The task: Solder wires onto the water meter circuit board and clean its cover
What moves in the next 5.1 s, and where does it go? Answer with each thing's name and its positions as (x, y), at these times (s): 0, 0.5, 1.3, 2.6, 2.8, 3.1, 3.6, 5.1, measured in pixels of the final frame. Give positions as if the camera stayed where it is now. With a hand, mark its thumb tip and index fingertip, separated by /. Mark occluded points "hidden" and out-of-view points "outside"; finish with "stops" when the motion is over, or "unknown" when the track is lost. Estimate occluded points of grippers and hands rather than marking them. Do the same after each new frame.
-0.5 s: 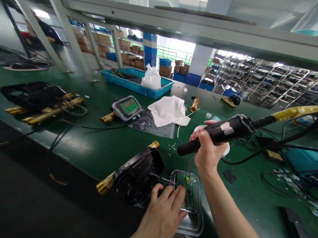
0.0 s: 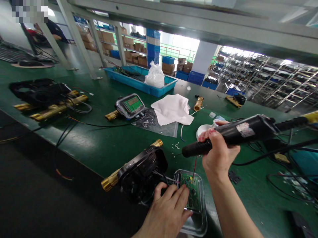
black electric screwdriver: (228, 136) (283, 204) (298, 214) (298, 216) (298, 216) (300, 221) (282, 222) (263, 167)
left hand: (192, 210)/(190, 190) (194, 207)/(193, 196) (192, 203)/(194, 194) (191, 208)/(194, 196) (195, 214)/(194, 195) (192, 211)/(193, 194) (189, 210)/(192, 195) unknown
right hand: (209, 130)/(218, 125) (317, 197)/outside (309, 208)/(313, 189) (307, 211)/(306, 189) (306, 210)/(306, 188) (292, 212)/(302, 195) (256, 207)/(269, 192) (265, 145)/(266, 146)

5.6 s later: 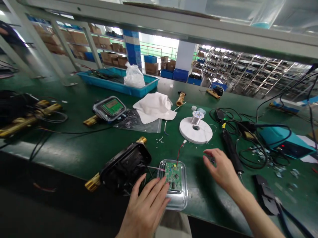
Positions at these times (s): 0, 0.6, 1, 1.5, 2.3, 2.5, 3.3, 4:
clear meter cover with green circuit board: (173, 183) (172, 188) (171, 187) (171, 188) (174, 188) (173, 189) (164, 174) (156, 172)
left hand: (168, 196)/(172, 186) (151, 207)/(161, 197) (125, 214)/(136, 203) (158, 217)/(164, 207) (157, 214)/(166, 201) (165, 222)/(169, 210) (142, 187)/(144, 183) (130, 187)/(133, 183)
right hand: (205, 158)/(205, 153) (181, 170)/(183, 158) (178, 172)/(183, 159) (184, 180)/(183, 174) (193, 187)/(188, 179) (192, 189)/(187, 181) (196, 184)/(193, 178) (179, 174)/(172, 168)

